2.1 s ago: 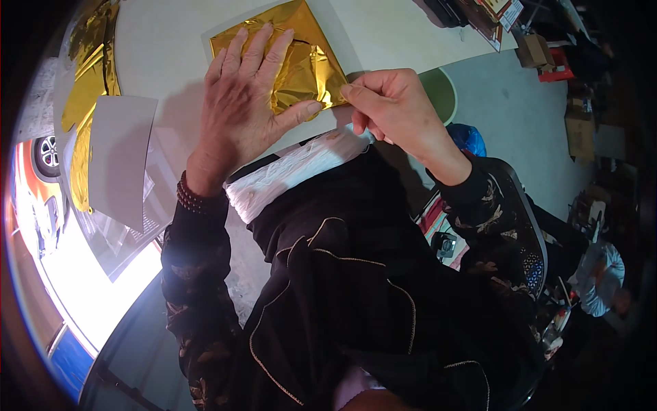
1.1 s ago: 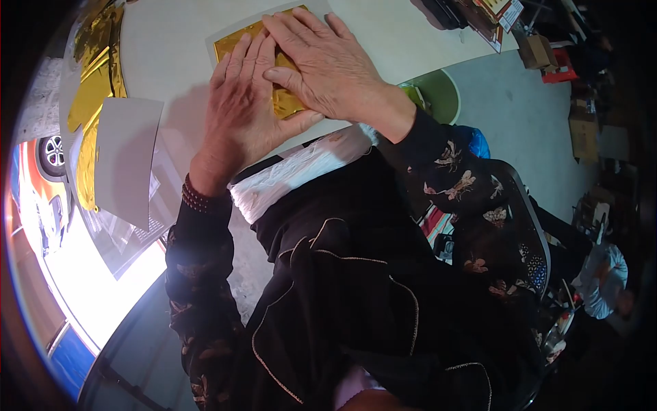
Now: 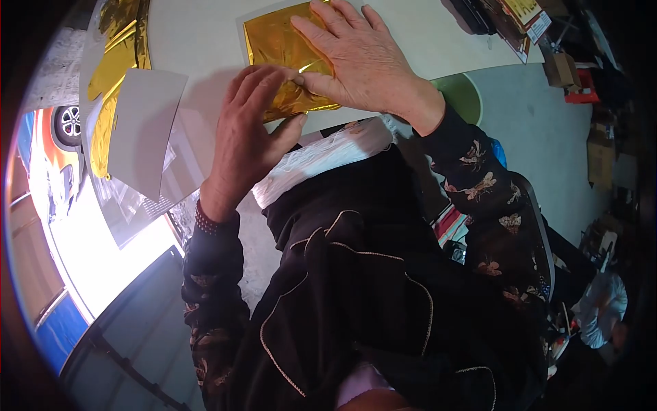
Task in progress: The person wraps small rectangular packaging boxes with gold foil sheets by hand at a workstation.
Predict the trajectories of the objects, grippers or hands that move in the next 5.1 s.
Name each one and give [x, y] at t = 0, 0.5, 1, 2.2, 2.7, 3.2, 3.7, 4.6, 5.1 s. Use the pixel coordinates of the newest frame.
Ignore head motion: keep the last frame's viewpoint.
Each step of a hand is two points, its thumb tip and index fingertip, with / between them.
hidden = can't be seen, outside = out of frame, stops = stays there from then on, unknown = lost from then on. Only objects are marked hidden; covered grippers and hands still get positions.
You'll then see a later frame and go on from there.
left hand: [293, 117]/[291, 72] [293, 109]/[298, 82] [288, 117]/[298, 98] [267, 127]/[270, 113] [316, 72]/[298, 17] [287, 77]/[263, 28] [301, 51]/[282, 10] [295, 52]/[286, 12] [315, 114]/[307, 75]
right hand: [307, 75]/[305, 15] [304, 77]/[305, 16] [303, 77]/[304, 16] [300, 75]/[299, 18] [302, 74]/[300, 18] [308, 69]/[306, 16] [309, 70]/[314, 12] [292, 85]/[296, 12] [306, 74]/[305, 11]

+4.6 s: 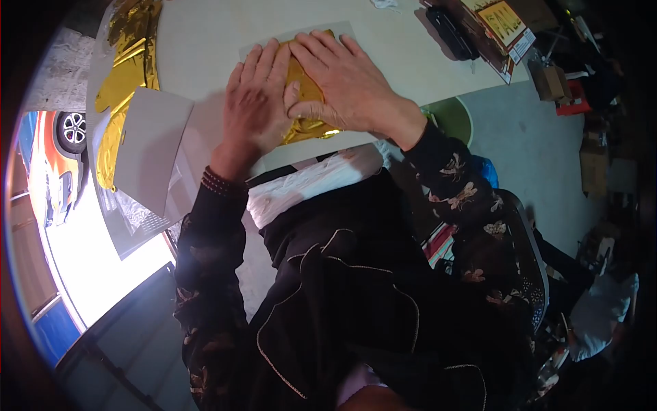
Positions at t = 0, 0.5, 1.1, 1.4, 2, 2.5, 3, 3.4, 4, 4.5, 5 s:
left hand: [292, 84]/[285, 46] [310, 141]/[303, 106] [313, 132]/[318, 106] [314, 138]/[315, 120] [298, 144]/[311, 123] [295, 139]/[300, 122] [292, 141]/[305, 125] [307, 140]/[311, 121] [310, 135]/[307, 123] [296, 152]/[312, 132] [292, 131]/[294, 111]
right hand: [289, 115]/[294, 46] [302, 104]/[302, 45] stops

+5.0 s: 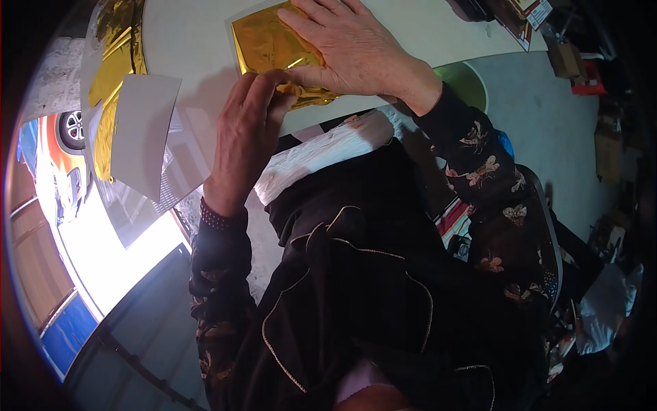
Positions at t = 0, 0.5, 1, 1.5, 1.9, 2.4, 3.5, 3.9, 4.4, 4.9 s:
left hand: [285, 100]/[285, 78] [267, 103]/[262, 77] [274, 117]/[268, 92] [282, 122]/[281, 101] [265, 126]/[263, 120] [302, 74]/[281, 22] [277, 115]/[271, 97] [275, 116]/[274, 99] [272, 120]/[275, 99] [277, 117]/[277, 92]

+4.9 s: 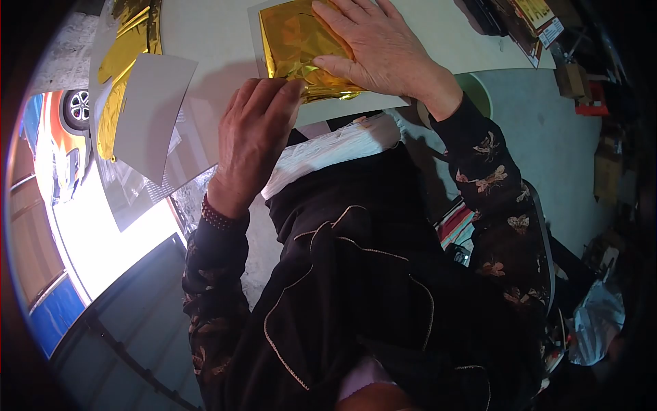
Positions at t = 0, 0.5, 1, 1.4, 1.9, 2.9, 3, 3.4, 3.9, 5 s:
square gold foil sheet: [309, 51] [309, 52] [309, 51] [308, 53] [309, 52] [318, 49] [318, 49] [317, 45] stops
left hand: [293, 108]/[298, 83] [289, 103]/[297, 81] [289, 105]/[294, 81] [290, 107]/[297, 78] [281, 114]/[288, 95] [345, 64]/[320, 6] [343, 70]/[320, 11] [312, 68]/[284, 17] [268, 66]/[245, 26] [351, 71]/[341, 10]

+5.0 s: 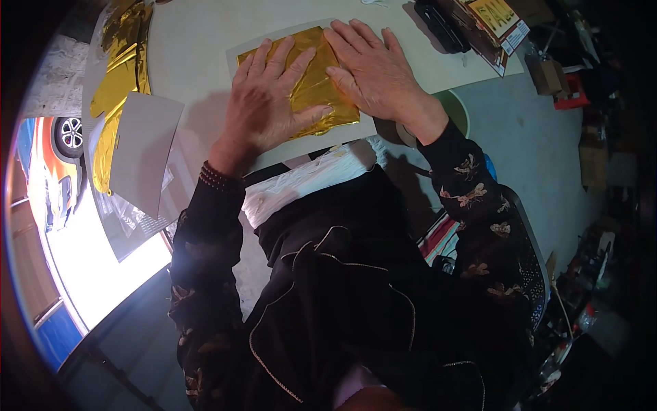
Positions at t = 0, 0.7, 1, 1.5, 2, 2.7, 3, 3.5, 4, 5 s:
left hand: [322, 107]/[309, 50] [320, 95]/[306, 54] [315, 94]/[310, 51] unknown
right hand: [333, 69]/[333, 30] [338, 176]/[323, 143] [334, 176]/[324, 139] [327, 174]/[331, 131] [329, 182]/[324, 143] [333, 177]/[322, 139] [333, 175]/[322, 136] [340, 165]/[337, 133] [337, 173]/[329, 141] [342, 171]/[341, 147]

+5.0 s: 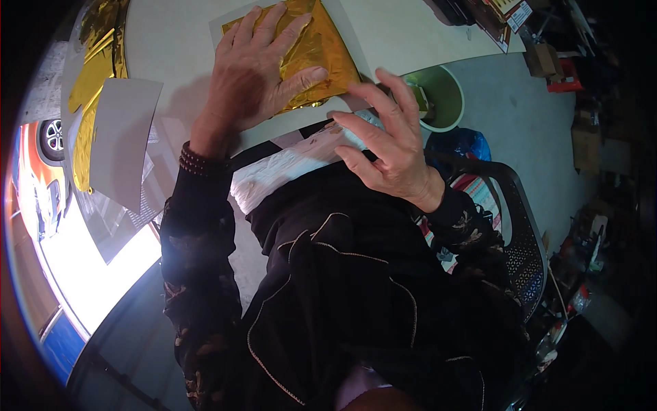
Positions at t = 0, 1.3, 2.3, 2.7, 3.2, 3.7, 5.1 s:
left hand: [313, 79]/[297, 20] [315, 78]/[296, 18] [327, 82]/[313, 11] [323, 84]/[307, 12] [320, 66]/[291, 10] [313, 68]/[283, 10] [295, 39]/outside
right hand: [343, 147]/[342, 120] [333, 140]/[318, 105] [352, 141]/[347, 98] [332, 140]/[338, 76] [337, 137]/[344, 75] [286, 73]/[289, 12] [289, 45]/outside

